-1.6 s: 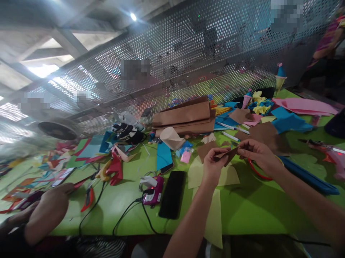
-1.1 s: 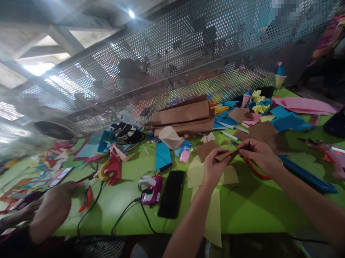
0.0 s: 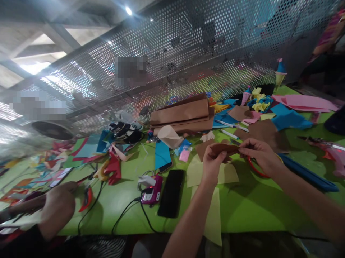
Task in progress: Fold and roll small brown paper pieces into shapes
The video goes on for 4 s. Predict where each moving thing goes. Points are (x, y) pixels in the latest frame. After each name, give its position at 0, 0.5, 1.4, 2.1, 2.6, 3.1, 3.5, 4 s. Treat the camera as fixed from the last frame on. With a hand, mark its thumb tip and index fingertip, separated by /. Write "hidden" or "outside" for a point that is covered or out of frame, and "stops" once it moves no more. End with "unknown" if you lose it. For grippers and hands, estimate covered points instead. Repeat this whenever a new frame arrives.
small rounded brown paper piece: (224, 149) (222, 147) (222, 144) (223, 147) (224, 144) (229, 144) (223, 151) (220, 149)
left hand: (229, 150)/(220, 147) (235, 152)/(233, 153) (234, 152)/(232, 153) (234, 153)/(233, 153) (233, 153)/(233, 153) (229, 151)/(228, 153) (228, 152)/(224, 153) (223, 149)/(219, 150)
right hand: (238, 149)/(241, 149) (234, 152)/(240, 154) (233, 154)/(236, 156) (234, 154)/(237, 152) (234, 154)/(236, 152) (235, 154)/(237, 150) (233, 156)/(231, 151) (233, 155)/(233, 150)

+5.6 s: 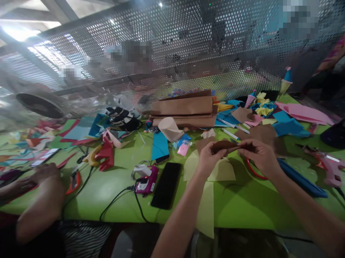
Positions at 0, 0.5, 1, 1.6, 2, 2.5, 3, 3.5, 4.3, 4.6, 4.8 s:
small rounded brown paper piece: (225, 146) (225, 148) (228, 148) (231, 148) (228, 143) (235, 155) (240, 165) stops
left hand: (228, 150)/(224, 145) (227, 147)/(223, 147) (231, 150)/(225, 149) (231, 152)/(226, 149) (231, 151)/(225, 146) (231, 156)/(231, 145) (230, 156)/(230, 155) (229, 152)/(229, 153) (227, 150)/(226, 153) stops
right hand: (238, 149)/(239, 146) (238, 149)/(238, 150) (238, 149)/(239, 149) (236, 151)/(236, 149) (234, 152)/(234, 152) (238, 151)/(236, 141) (236, 153)/(235, 149) (239, 150)/(239, 149) (239, 151)/(238, 150) stops

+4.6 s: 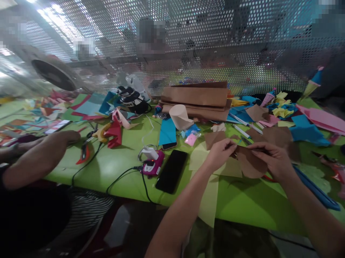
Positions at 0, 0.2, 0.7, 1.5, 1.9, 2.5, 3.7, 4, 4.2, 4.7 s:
left hand: (237, 146)/(236, 149) (237, 145)/(236, 150) (238, 145)/(234, 152) (237, 147)/(234, 152) (242, 151)/(239, 156) (240, 148)/(237, 153) (241, 150)/(237, 157) (240, 148)/(235, 157) stops

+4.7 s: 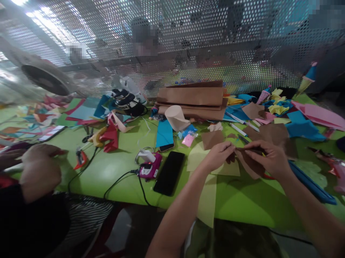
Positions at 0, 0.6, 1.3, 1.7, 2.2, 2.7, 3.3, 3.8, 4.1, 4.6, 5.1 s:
small rounded brown paper piece: (250, 163) (250, 168) (249, 167) (248, 167) (247, 166) (246, 166) (249, 163) (249, 162) (250, 160) (250, 159) (249, 154)
left hand: (236, 146)/(232, 155) (239, 152)/(234, 160) stops

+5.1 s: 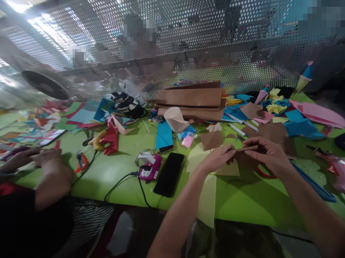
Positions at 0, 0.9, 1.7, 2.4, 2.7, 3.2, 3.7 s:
small rounded brown paper piece: (248, 154) (246, 148) (244, 148) (236, 147) (240, 151) stops
left hand: (237, 151)/(232, 157) (235, 154)/(235, 157) (237, 154)/(240, 151) (241, 154)/(237, 150) (242, 159)/(240, 153) (241, 158)/(239, 150) (246, 162)/(240, 155)

